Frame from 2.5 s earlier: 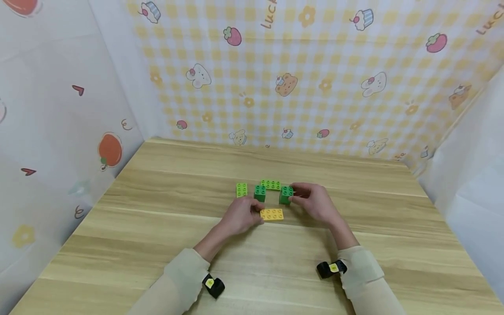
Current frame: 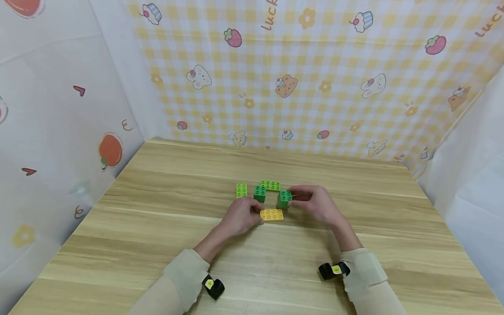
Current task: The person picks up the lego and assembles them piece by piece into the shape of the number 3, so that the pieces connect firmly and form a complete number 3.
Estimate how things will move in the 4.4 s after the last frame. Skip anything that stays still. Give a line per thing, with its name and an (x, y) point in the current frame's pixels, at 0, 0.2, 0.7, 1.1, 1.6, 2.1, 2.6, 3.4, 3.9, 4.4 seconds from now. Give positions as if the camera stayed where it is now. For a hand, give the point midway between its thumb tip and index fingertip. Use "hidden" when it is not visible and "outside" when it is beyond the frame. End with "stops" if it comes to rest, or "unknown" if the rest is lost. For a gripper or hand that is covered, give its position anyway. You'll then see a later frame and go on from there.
dark green square brick: (285, 199) (284, 200) (282, 205) (281, 206) stops
right hand: (285, 198) (284, 201) (283, 204) (282, 205) (282, 207) stops

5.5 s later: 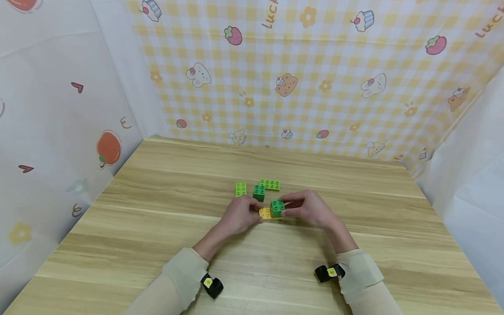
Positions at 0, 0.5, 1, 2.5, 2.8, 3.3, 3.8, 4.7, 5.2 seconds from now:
left hand: (261, 216) (261, 216) (260, 216) (239, 199) (238, 200) (235, 200) (232, 194) (232, 189) (234, 187)

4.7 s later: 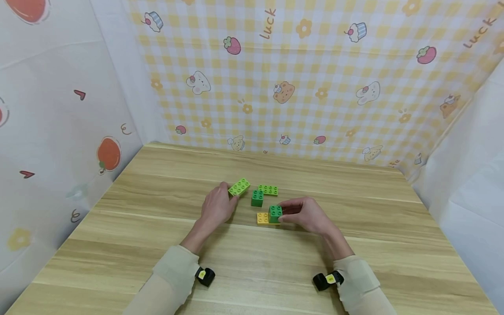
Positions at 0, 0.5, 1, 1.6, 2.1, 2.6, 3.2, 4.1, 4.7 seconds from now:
lime green flat brick: (239, 187) (241, 187) (245, 187) (249, 188) (252, 190) (256, 192) (259, 195) (261, 199) (264, 201)
left hand: (231, 193) (233, 192) (236, 191) (240, 193) (243, 194) (246, 196) (250, 200) stops

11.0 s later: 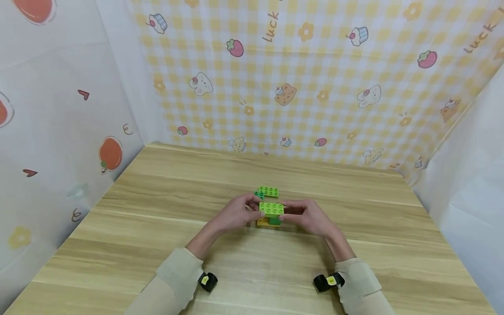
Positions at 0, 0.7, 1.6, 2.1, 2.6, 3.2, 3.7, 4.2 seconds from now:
left hand: (261, 210) (249, 199) (250, 200) (251, 201) (252, 200) (250, 193) (252, 192) (257, 190)

